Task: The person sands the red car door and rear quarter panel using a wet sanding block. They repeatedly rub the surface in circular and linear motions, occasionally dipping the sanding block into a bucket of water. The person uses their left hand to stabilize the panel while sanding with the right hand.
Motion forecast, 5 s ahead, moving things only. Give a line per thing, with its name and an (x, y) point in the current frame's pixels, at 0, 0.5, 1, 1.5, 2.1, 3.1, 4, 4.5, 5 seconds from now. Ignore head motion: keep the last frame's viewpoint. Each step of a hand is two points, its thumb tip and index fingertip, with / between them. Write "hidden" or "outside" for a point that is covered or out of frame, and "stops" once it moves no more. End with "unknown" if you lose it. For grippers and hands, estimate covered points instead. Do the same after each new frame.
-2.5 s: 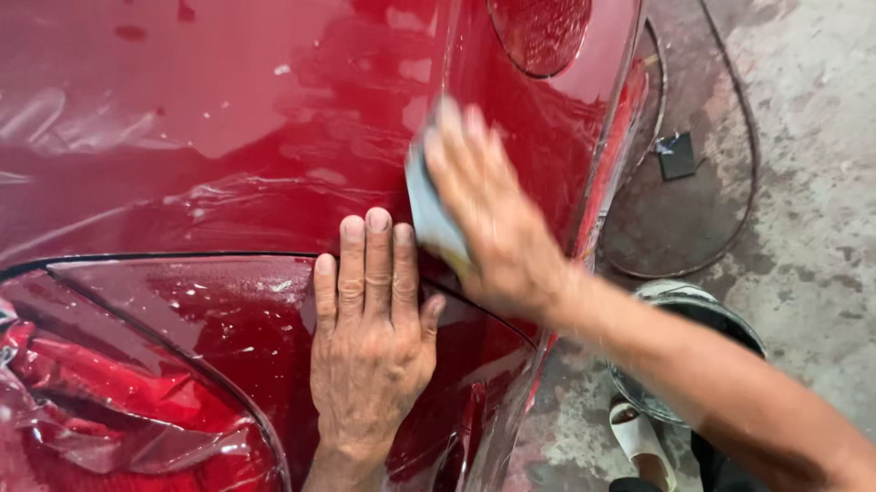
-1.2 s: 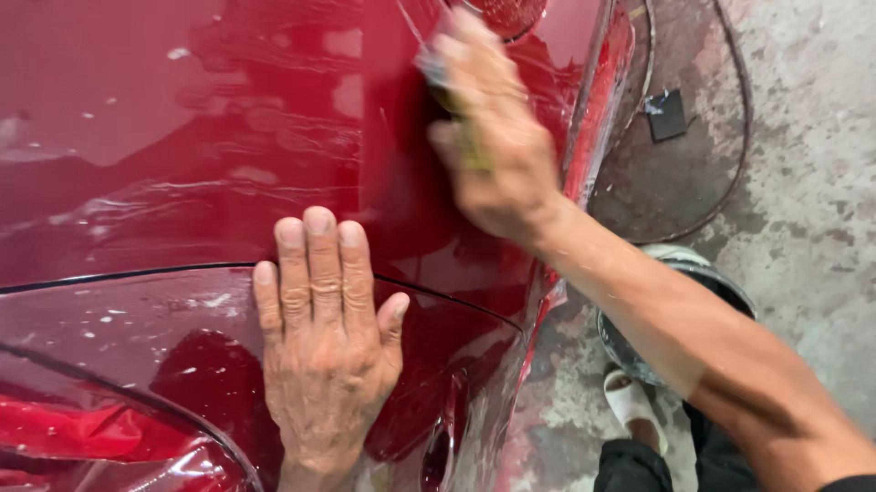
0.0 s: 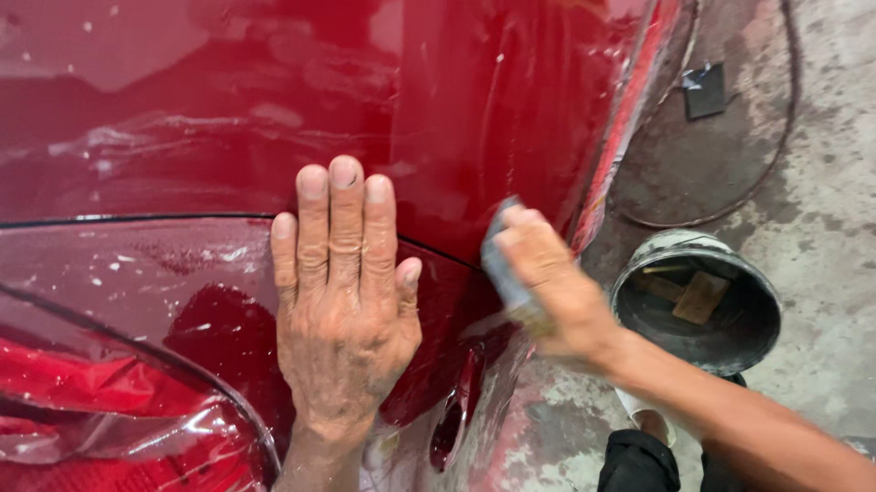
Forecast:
gray and yellow sandpaper pad: (509, 267) (463, 275) (438, 108) (440, 274) (450, 145) outside (471, 115) (476, 11) (469, 53)
left hand: (403, 254)/(373, 181) (353, 280)/(309, 189) (348, 298)/(291, 186) (354, 293)/(309, 191) (374, 274)/(335, 179) (383, 269)/(346, 176) (386, 264)/(350, 175) stops
right hand: (520, 304)/(507, 245) (453, 314)/(468, 248) (434, 197)/(453, 105) (451, 265)/(422, 174) (449, 175)/(461, 80) outside (452, 117)/outside (504, 107)/(518, 36) (476, 154)/(490, 65)

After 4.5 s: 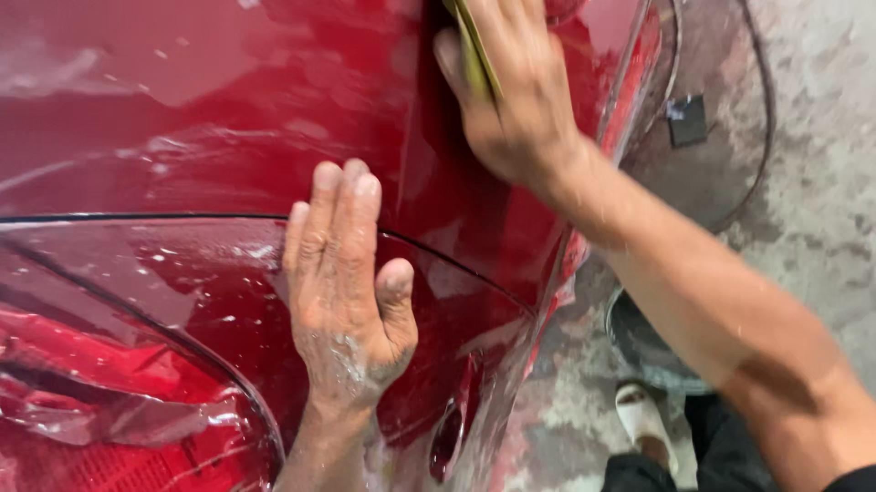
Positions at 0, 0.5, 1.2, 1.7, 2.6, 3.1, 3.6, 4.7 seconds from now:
gray and yellow sandpaper pad: (471, 41) (466, 77) (533, 98) (539, 120) (438, 276) (421, 240) (409, 151) (523, 107)
left hand: (401, 253)/(363, 175) (399, 253)/(361, 179) (400, 255)/(365, 178) (427, 236)/(389, 184) (374, 259)/(340, 172) (371, 272)/(349, 172) (373, 270)/(346, 174) (393, 257)/(364, 167)
right hand: (496, 125)/(508, 63) (472, 166)/(484, 87) (514, 147)/(535, 79) (514, 175)/(545, 112) (440, 307)/(436, 239) (423, 241)/(412, 166) (411, 200)/(423, 110) (512, 113)/(522, 61)

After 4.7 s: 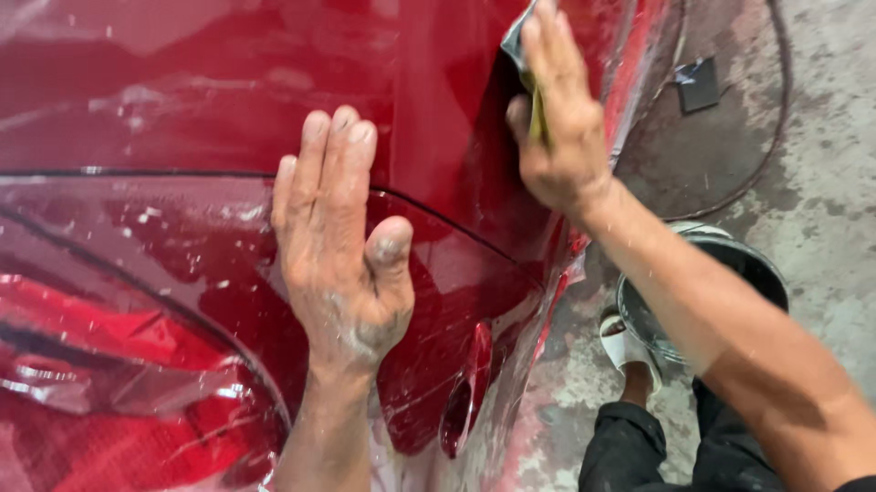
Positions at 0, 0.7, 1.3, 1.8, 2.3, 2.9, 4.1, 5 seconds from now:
gray and yellow sandpaper pad: (528, 71) (481, 20) (569, 22) (495, 48) (475, 218) (494, 64) (527, 76) (570, 129)
right hand: (517, 80)/(526, 19) (460, 39)/outside (539, 42)/outside (501, 72)/(518, 6) (446, 230)/(479, 139) (477, 105)/(492, 37) (510, 119)/(523, 56) (558, 130)/(596, 59)

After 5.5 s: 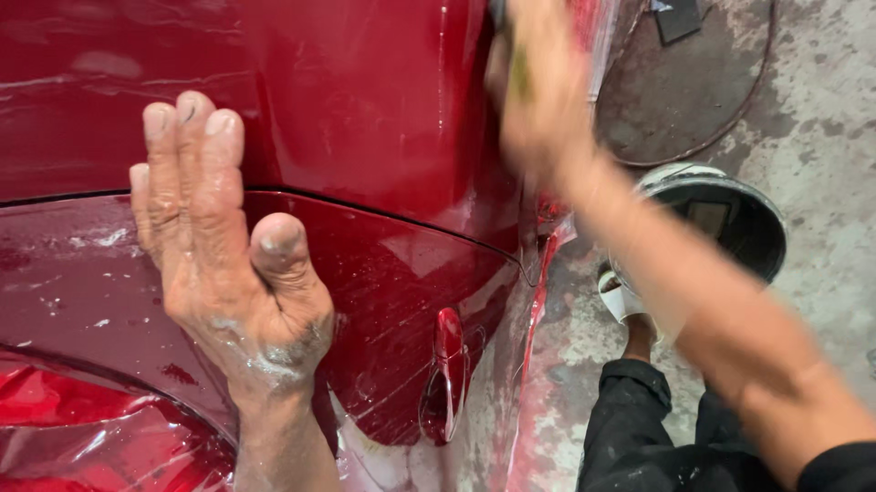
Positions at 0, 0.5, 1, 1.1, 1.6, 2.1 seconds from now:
gray and yellow sandpaper pad: (515, 48) (445, 236) (486, 270) (447, 265) (347, 212) (333, 175)
left hand: (275, 216)/(230, 125) (264, 221)/(222, 118) (264, 219)/(220, 118) (262, 226)/(221, 125) (240, 218)/(209, 128) (233, 239)/(206, 135)
right hand: (493, 63)/outside (429, 262)/(436, 188) (436, 285)/(445, 212) (427, 291)/(438, 218) (401, 276)/(395, 207) (368, 237)/(356, 164)

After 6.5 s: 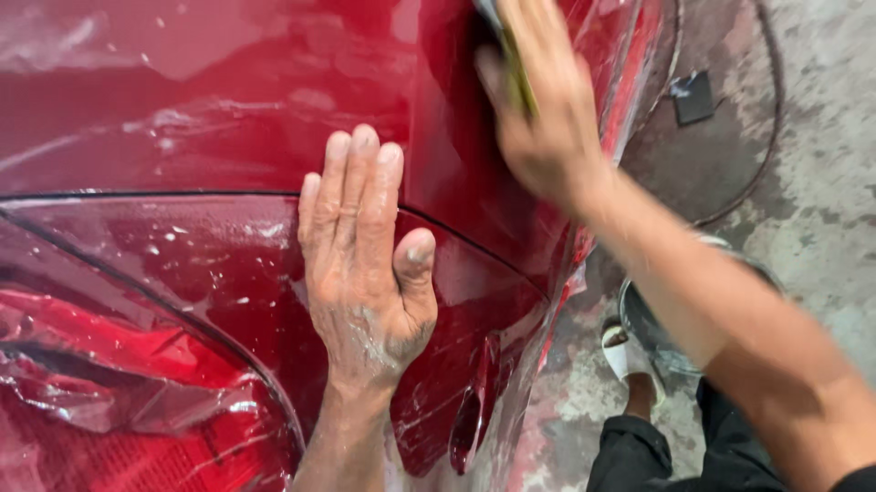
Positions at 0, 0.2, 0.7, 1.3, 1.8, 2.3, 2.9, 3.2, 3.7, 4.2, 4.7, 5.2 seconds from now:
gray and yellow sandpaper pad: (509, 52) (509, 58) (492, 116) (472, 182) (519, 244) (543, 189) (584, 280) (578, 210) (564, 257) (555, 231) (566, 118) (577, 104)
left hand: (419, 230)/(388, 150) (419, 227)/(387, 147) (418, 225)/(384, 147) (418, 230)/(385, 152) (461, 219)/(425, 161) (456, 220)/(419, 168) (436, 221)/(390, 170) (429, 223)/(374, 166) (429, 219)/(377, 168) (426, 227)/(373, 168) (423, 228)/(370, 172) (421, 230)/(368, 174)
right hand: (484, 43)/outside (492, 67)/outside (478, 70)/(482, 15) (465, 186)/(474, 98) (495, 226)/(522, 149) (515, 190)/(541, 111) (565, 223)/(597, 171) (562, 247)/(589, 192) (541, 241)/(580, 183) (541, 224)/(576, 161) (552, 130)/(566, 91) (566, 102)/(566, 97)

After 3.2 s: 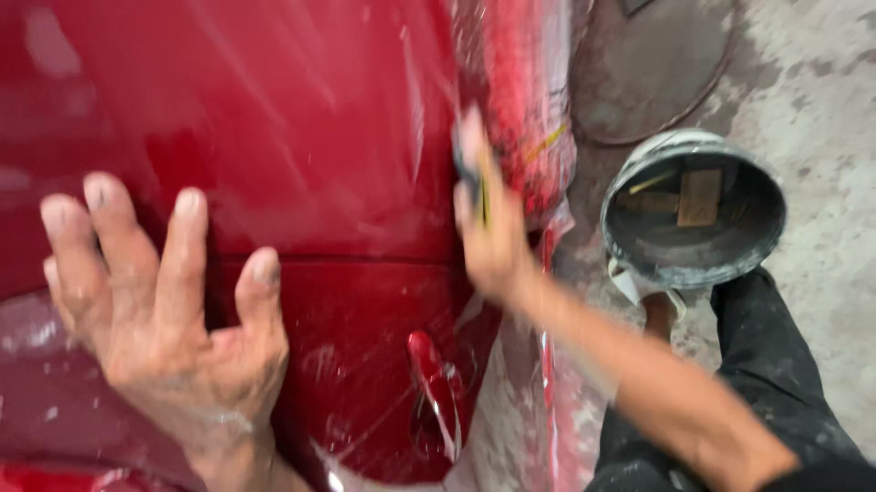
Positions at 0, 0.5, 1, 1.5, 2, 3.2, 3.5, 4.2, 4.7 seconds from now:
gray and yellow sandpaper pad: (471, 171) (473, 226) (450, 202) (434, 67) (449, 45) (441, 161) (426, 100) (441, 126) (451, 144)
right hand: (465, 216)/(477, 147) (447, 215)/(463, 139) (440, 196)/(441, 119) (421, 86)/(424, 36) (433, 47)/(437, 40) (422, 161)/(414, 77) (419, 119)/(417, 53) (435, 123)/(436, 59) (446, 193)/(448, 122)

